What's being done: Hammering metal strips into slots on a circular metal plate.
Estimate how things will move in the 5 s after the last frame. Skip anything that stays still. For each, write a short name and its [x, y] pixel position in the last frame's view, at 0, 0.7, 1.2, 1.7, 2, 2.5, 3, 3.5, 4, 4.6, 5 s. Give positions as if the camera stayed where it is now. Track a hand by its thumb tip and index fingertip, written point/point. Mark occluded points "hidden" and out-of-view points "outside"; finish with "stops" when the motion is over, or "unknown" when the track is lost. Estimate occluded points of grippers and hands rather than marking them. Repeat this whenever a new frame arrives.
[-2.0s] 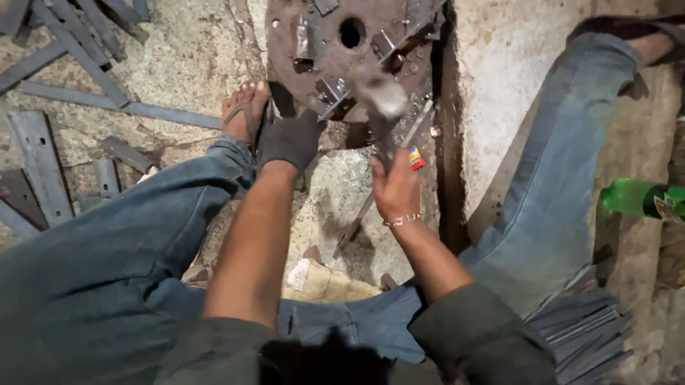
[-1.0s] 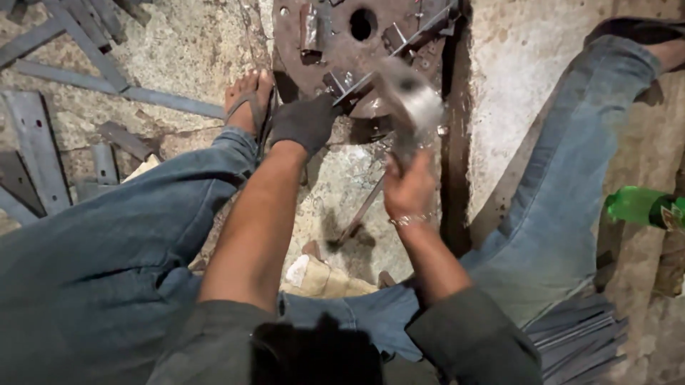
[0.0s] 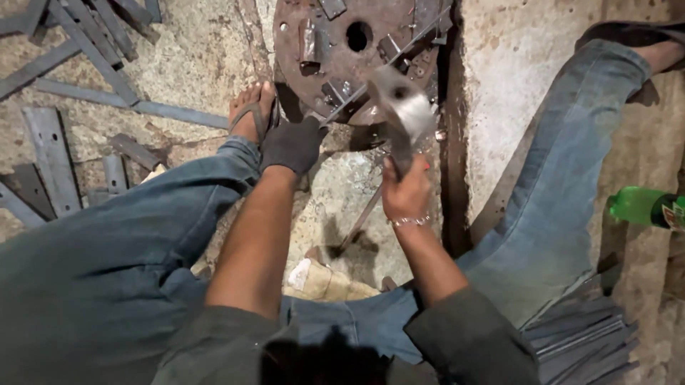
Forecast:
metal-handled hammer: [400, 130] [373, 139] [383, 124] [377, 120] [388, 150] [393, 141] [391, 135] [408, 126] [397, 117] [411, 123] [381, 124]
flat gray metal strip: [383, 71] [376, 95] [392, 58] [394, 52] [382, 67] [374, 84] [362, 94] [365, 76] [374, 55] [375, 63] [368, 72]
left hand: [323, 130]/[312, 130] [314, 143]/[302, 142] [338, 108]/[331, 105] [339, 104]/[335, 94] [331, 118]/[319, 122] [316, 145]/[302, 147] [307, 154]/[293, 157] [321, 132]/[307, 135] [339, 103]/[329, 103] [337, 103]/[325, 103] [313, 134]/[302, 135]
right hand: [386, 157]/[404, 154] [374, 167]/[392, 169] [378, 156]/[395, 157] [380, 150]/[399, 151] [379, 177]/[397, 166] [376, 171]/[393, 165] [382, 169]/[399, 163] [394, 163]/[409, 160] [388, 156]/[403, 151] [391, 156]/[407, 153] [373, 161]/[388, 157]

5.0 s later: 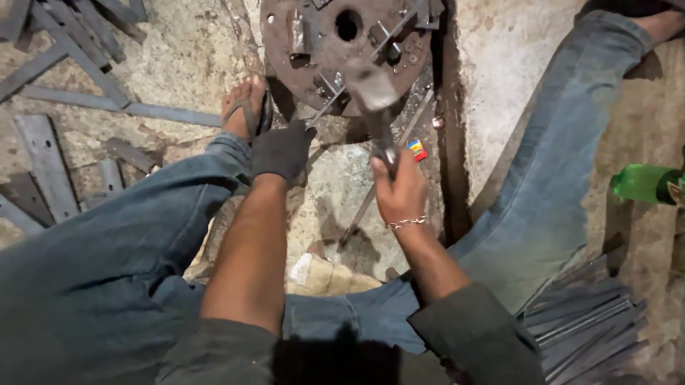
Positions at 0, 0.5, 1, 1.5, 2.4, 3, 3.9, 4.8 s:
metal-handled hammer: [380, 120] [403, 108] [423, 104] [504, 142] [519, 143] stops
flat gray metal strip: [366, 66] [341, 83] [352, 77] [388, 52] [547, 146] [529, 173] [499, 165] [514, 161]
rusty straight metal bar: [369, 198] [369, 198] [369, 198] [369, 198] [423, 185] [417, 195] [512, 180] [518, 184]
left hand: [312, 132]/[301, 133] [293, 150]/[279, 154] [302, 143]/[289, 146] [360, 135]/[357, 125] [435, 180]/[410, 178] [418, 195]/[401, 183] [499, 144]/[494, 141] [508, 150]/[498, 147]
right hand: [373, 159]/[388, 154] [390, 150]/[403, 150] [403, 145]/[415, 148] [492, 163]/[507, 156] [561, 154]/[532, 147] [520, 185]/[513, 190] [499, 171]/[492, 175] [511, 170]/[503, 173]

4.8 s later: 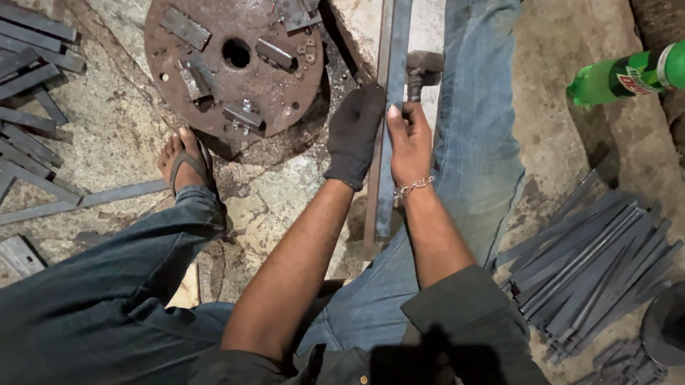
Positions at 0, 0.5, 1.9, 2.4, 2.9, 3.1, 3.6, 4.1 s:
left hand: [379, 95]/[379, 96] [376, 89]/[377, 87] [372, 84]/[372, 83] [379, 90]/[379, 90] stops

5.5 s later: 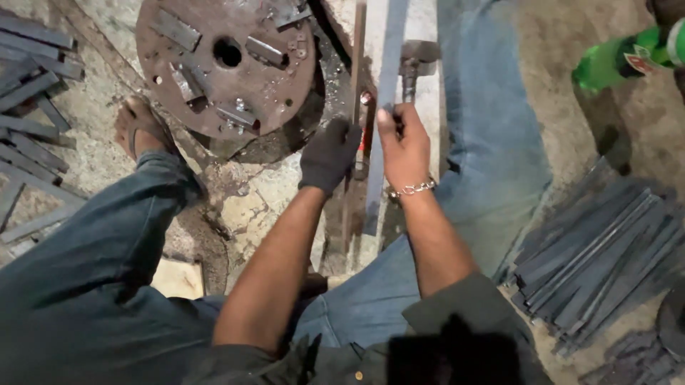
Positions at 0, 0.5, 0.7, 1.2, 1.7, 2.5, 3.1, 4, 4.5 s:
metal-handled hammer: [409, 86] [409, 86] [409, 86] [409, 86] [409, 86] [298, 111] [275, 118] [285, 111] [303, 90]
flat gray metal strip: [385, 102] [307, 95] [279, 100] [275, 60] [272, 63] [264, 65] [269, 71] [279, 56] [284, 68]
rusty straight metal bar: [353, 120] [313, 202] [304, 175] [161, 160] stops
left hand: [357, 125]/[345, 129] [339, 169]/[332, 172] [323, 154]/[323, 156] [226, 99]/[192, 80] [243, 120]/[248, 122] [237, 136]/[237, 142] [240, 142]/[239, 149] [260, 131]/[249, 126] [245, 132]/[246, 137]
right hand: [381, 113]/[389, 121] [323, 147]/[333, 136] [313, 119]/[313, 106] [289, 61]/[280, 50] [373, 82]/[395, 57] [287, 139]/[305, 121] [287, 140]/[304, 130] [286, 138]/[305, 129] [299, 127]/[317, 119]

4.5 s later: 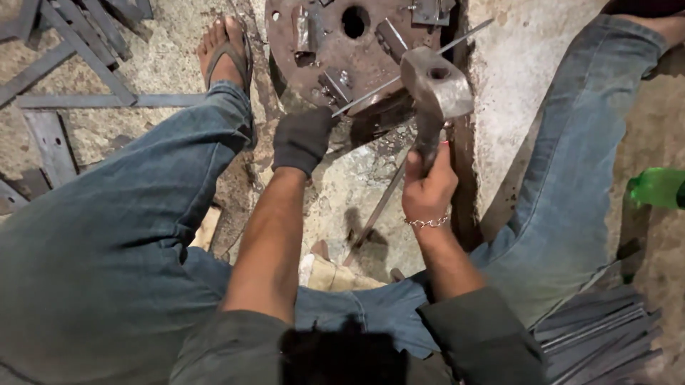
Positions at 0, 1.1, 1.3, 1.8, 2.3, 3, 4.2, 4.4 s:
metal-handled hammer: [430, 118] [375, 128] [407, 120] [412, 109] [414, 118] [392, 112] [365, 133] [376, 133]
flat gray metal strip: [400, 76] [382, 61] [378, 68] [373, 69] [392, 52] [384, 60] [377, 77] [392, 74]
left hand: [331, 119]/[327, 123] [327, 115]/[324, 120] [329, 117]/[320, 122] [320, 125]/[311, 131] [335, 101]/[335, 104] [326, 114]/[321, 120] [316, 126]/[306, 129] [333, 115]/[322, 119]
right hand: [409, 152]/[424, 148] [373, 157]/[389, 162] [393, 149]/[407, 143] [397, 145]/[409, 148] [398, 151]/[413, 146] [381, 140]/[401, 138] [364, 155]/[382, 154] [373, 162]/[387, 163]

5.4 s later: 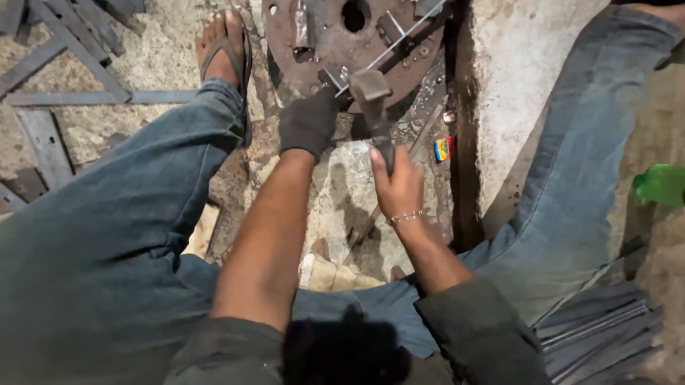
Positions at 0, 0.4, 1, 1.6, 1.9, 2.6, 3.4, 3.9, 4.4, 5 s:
metal-handled hammer: [379, 123] [368, 117] [393, 111] [461, 114] [512, 125] [556, 202] stops
flat gray metal strip: [387, 51] [382, 53] [361, 61] [356, 70] [379, 54] [526, 132] outside [651, 231] [477, 192] [481, 171]
rusty straight metal bar: [377, 212] [377, 212] [377, 212] [377, 212] [377, 212] [377, 212] [417, 192] [419, 173] [452, 158] [480, 171]
left hand: [345, 97]/[336, 96] [327, 96]/[326, 97] [310, 124]/[299, 129] [303, 138]/[287, 143] [343, 122]/[334, 116] [447, 142]/[433, 135] [412, 208]/[398, 196] [414, 178]/[402, 164] [470, 99]/[458, 78] [488, 124]/[484, 116]
right hand: [372, 153]/[385, 159] [365, 137]/[386, 142] [384, 145]/[396, 147] [431, 130]/[441, 142] [485, 142]/[501, 146] [505, 132]/[505, 110] outside [682, 190]/[676, 180] [491, 170]/[489, 157] [496, 155]/[493, 151]

